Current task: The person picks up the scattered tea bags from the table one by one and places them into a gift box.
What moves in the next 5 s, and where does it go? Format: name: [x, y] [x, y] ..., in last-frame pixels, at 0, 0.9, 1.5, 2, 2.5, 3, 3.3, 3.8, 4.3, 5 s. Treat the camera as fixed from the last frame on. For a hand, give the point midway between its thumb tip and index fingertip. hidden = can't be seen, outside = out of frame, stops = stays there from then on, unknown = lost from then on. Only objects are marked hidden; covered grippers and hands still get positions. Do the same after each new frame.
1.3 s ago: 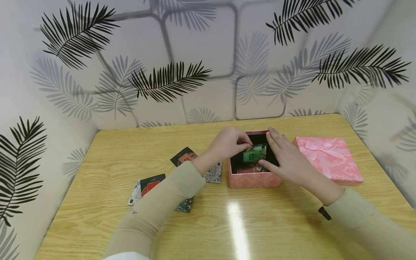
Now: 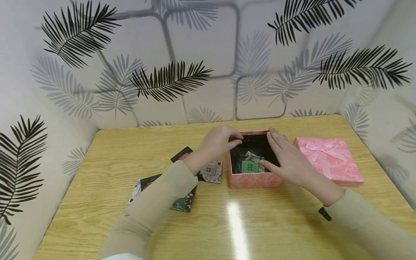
reddish-brown and black tea bag: [183, 155] [183, 155] [183, 155] [183, 155] [183, 155] [187, 160] [188, 161] [186, 159] [181, 154] [181, 135]
left hand: [241, 141] [204, 133] [188, 139] [185, 144] [187, 150] [190, 152] [190, 154] [188, 151] [180, 143] [177, 129]

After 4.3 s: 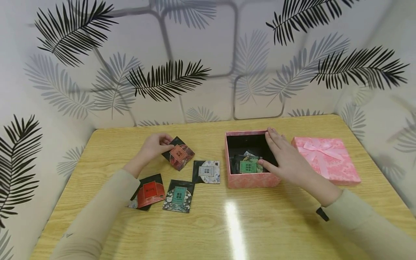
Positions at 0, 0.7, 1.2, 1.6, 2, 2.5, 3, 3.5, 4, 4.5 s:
reddish-brown and black tea bag: [179, 154] [179, 135] [197, 128] [217, 128] [237, 137] [245, 149] [247, 161] [248, 165] stops
left hand: [178, 143] [175, 129] [189, 122] [207, 121] [226, 129] [236, 138] [245, 147] [241, 144] [224, 141] [210, 146]

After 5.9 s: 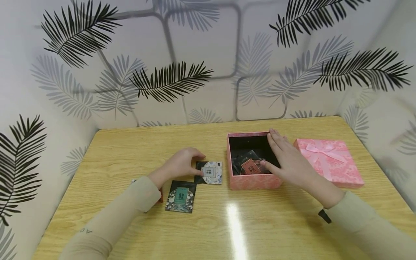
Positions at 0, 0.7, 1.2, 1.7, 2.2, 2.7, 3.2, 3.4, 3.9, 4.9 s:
white and black tea bag: [209, 173] [209, 171] [209, 168] [203, 159] [205, 150] [219, 137] [242, 144] [247, 151] [253, 161] [250, 166]
left hand: [206, 163] [207, 163] [206, 163] [199, 151] [197, 140] [209, 128] [231, 134] [238, 139] [246, 148] [245, 145]

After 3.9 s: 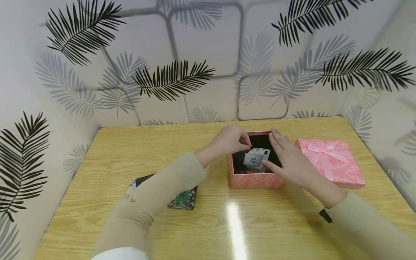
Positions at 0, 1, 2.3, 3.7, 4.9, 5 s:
left hand: [247, 147] [246, 143] [176, 139] [153, 169] [154, 172] [154, 172]

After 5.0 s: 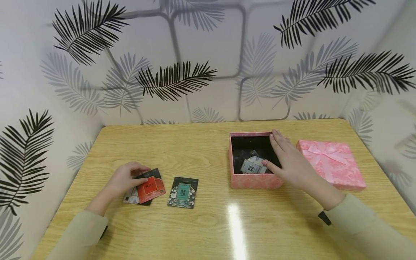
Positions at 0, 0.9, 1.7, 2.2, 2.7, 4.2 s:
bright red and black tea bag: [150, 185] [147, 172] [171, 149] [197, 140] [222, 132] [247, 166]
left hand: [155, 171] [148, 159] [172, 136] [197, 126] [219, 120] [249, 151]

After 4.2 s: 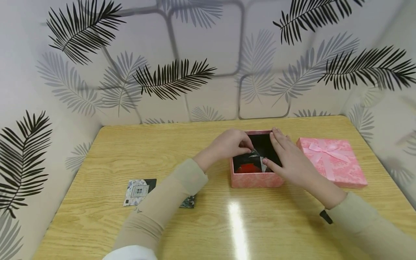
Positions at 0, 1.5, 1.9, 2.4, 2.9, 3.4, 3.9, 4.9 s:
teal and black floral tea bag: [188, 202] [188, 202] [188, 202] [188, 202] [188, 202] [183, 190] [182, 189] [184, 170]
left hand: [249, 149] [199, 150] [189, 159] [187, 168] [188, 176] [187, 178] [188, 177] [186, 155]

